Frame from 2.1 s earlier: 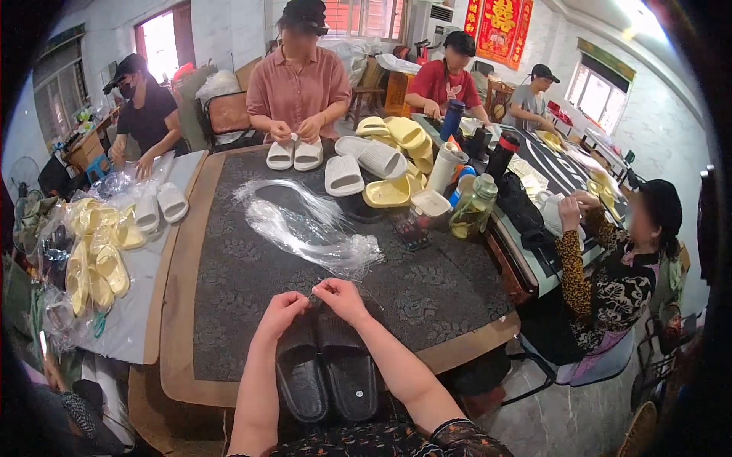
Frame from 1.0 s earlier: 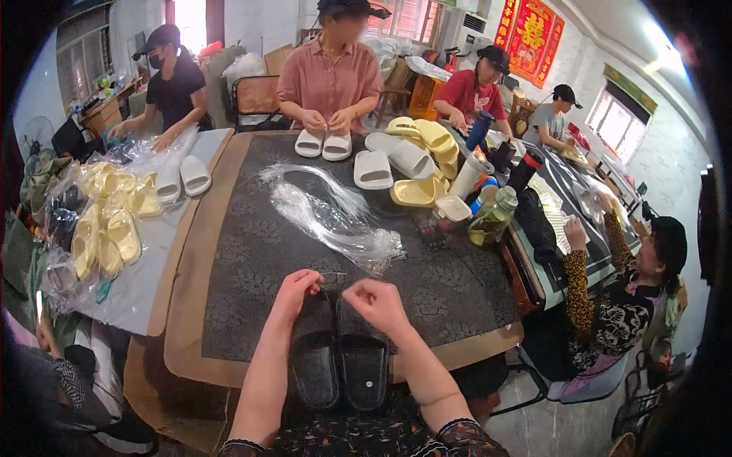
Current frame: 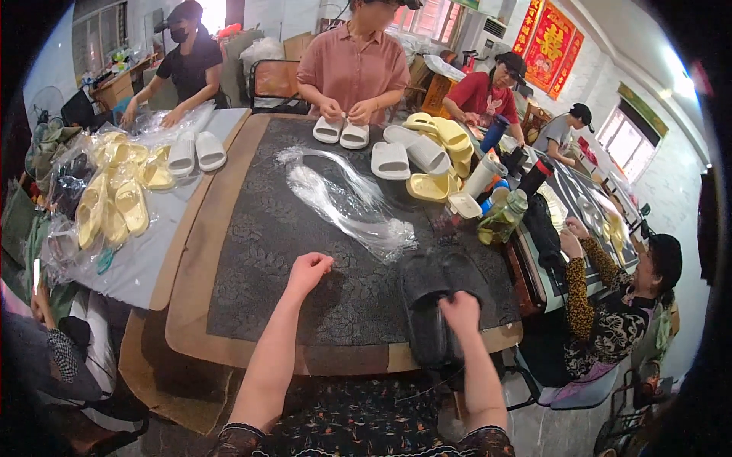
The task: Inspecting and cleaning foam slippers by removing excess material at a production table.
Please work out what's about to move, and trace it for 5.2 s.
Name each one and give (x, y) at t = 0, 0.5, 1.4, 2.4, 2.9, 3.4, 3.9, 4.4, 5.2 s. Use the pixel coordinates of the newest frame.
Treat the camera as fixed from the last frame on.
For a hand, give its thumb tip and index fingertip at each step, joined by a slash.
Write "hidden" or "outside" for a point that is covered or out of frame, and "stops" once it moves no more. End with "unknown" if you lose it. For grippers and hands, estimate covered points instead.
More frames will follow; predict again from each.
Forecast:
pair of black foam slippers: (440, 303) (488, 284) stops
pair of white foam slippers: (405, 154) (405, 154) (408, 155) (371, 228) (374, 277) (365, 314) (368, 311) (350, 336) (345, 336)
left hand: (330, 260)/(329, 264) (338, 267)/(333, 267) (334, 270)/(329, 270) (296, 240)/(315, 248) (294, 247)/(278, 234) (339, 289)/(334, 264) (337, 290)/(346, 270) (349, 286)/(337, 280) (339, 270)/(338, 273)
right hand: (442, 300)/(454, 304) (494, 282)/(506, 280) (408, 179)/(404, 177) (428, 187)/(425, 200) (418, 262)/(410, 268) (395, 268)/(391, 278) (401, 274)/(409, 285) (361, 290)/(370, 296) (364, 279)/(370, 278)

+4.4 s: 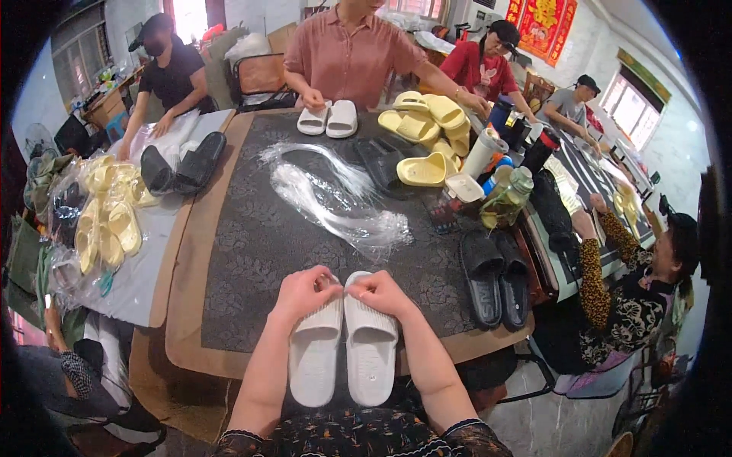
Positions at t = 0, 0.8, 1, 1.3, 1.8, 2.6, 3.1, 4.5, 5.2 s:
left hand: (337, 289)/(325, 283) (327, 272)/(328, 275) (327, 271)/(329, 271) (327, 276)/(326, 271) (323, 270)/(324, 270) (331, 279)/(332, 276) (326, 272)/(327, 271) (329, 276)/(329, 276) (330, 278)/(331, 279)
right hand: (350, 292)/(362, 297) (352, 280)/(360, 279) (340, 269)/(343, 264) (342, 271)/(346, 268) (344, 270)/(347, 268) (343, 273)/(344, 270) (346, 269)/(348, 267) (343, 274)/(344, 273) (342, 274)/(343, 272)

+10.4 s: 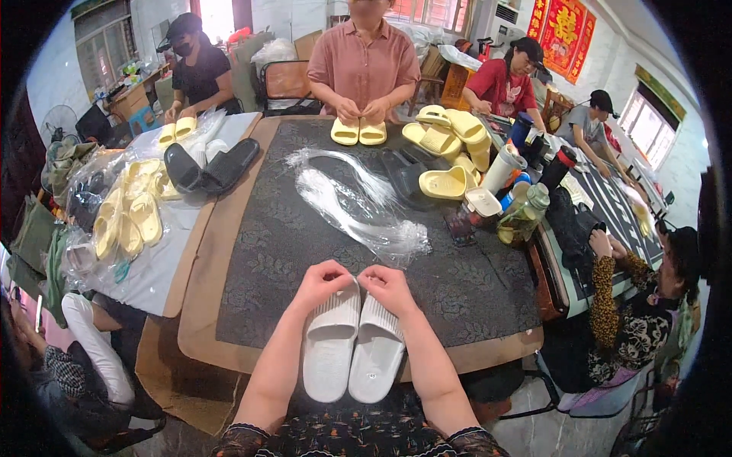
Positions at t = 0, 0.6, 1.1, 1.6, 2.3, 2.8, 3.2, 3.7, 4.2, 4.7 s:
pair of black foam slippers: (210, 169) (210, 169) (210, 169) (210, 169) (210, 169) (210, 169) (210, 169) (210, 169) (211, 162) (206, 235)
left hand: (347, 276)/(346, 276) (344, 275)/(343, 275) (346, 276)/(344, 275) (348, 279)/(346, 279) (352, 280)/(350, 277) (346, 273)/(345, 272) (332, 257)/(332, 255) (229, 174)/(227, 176) (211, 167)/(216, 168) (192, 233)/(189, 249)

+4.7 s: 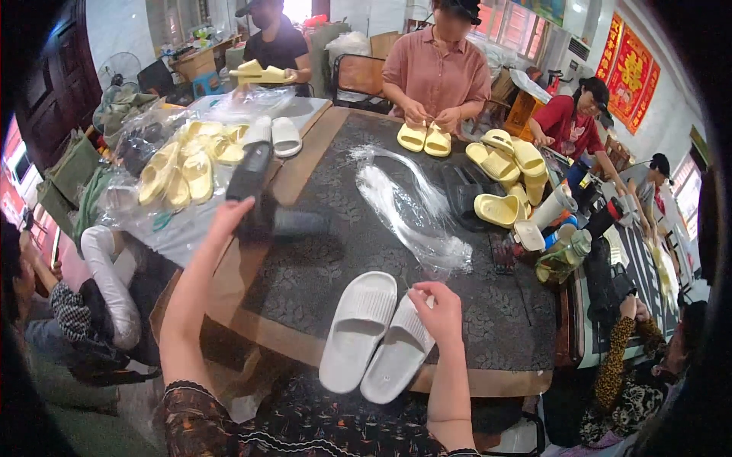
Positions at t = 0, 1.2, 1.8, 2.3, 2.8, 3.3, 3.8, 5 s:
pair of white foam slippers: (379, 338) (422, 335) (530, 338) stops
pair of black foam slippers: (265, 206) (276, 322) (377, 338) (375, 342) (382, 337) (384, 337) (377, 341) (377, 341)
left hand: (250, 199)/(243, 214) (228, 316)/(212, 330) (348, 277)/(339, 289) (368, 282)/(345, 286) (390, 292)/(384, 281) (398, 274)/(398, 273) (393, 267)/(393, 264) (396, 275)/(395, 275)
right hand: (413, 294)/(420, 289) (434, 334)/(442, 327) (543, 336)/(555, 331) (413, 347)/(426, 316) (427, 335)/(446, 310) (435, 317)/(446, 300) (406, 281)/(404, 280) (410, 279)/(410, 279)

